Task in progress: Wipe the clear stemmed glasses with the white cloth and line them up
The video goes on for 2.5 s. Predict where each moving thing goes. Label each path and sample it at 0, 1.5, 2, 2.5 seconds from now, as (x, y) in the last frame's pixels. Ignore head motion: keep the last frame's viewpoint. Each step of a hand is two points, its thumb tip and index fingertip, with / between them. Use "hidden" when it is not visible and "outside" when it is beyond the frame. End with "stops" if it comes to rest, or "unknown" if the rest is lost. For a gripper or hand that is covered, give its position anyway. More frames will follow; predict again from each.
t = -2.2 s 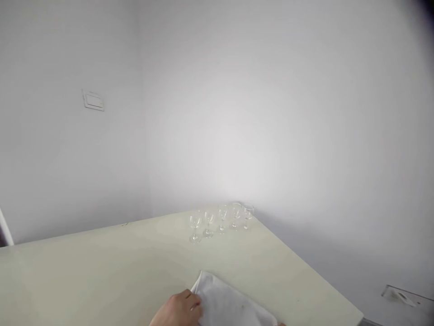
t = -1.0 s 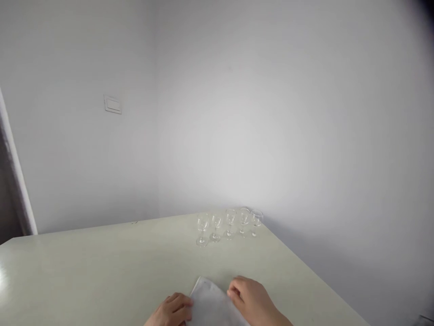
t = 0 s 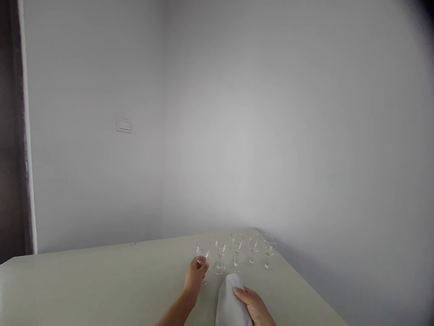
white cloth: (231, 303) outside outside outside
clear stemmed glass: (203, 262) outside outside outside
left hand: (207, 261)/(206, 262) outside/(136, 304) outside outside
right hand: (235, 287)/(232, 291) outside outside outside/(145, 325)

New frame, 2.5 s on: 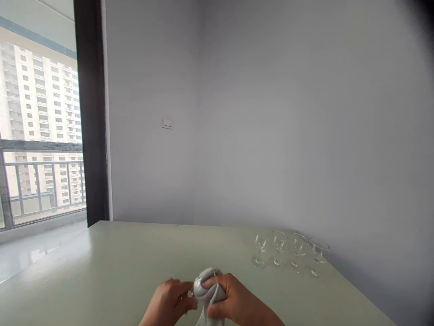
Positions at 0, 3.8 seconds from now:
white cloth: (210, 297) (197, 304)
clear stemmed glass: (202, 288) (196, 273)
left hand: (199, 301)/(190, 310) (193, 282)/(194, 273)
right hand: (212, 317)/(204, 290) (198, 289)/(187, 288)

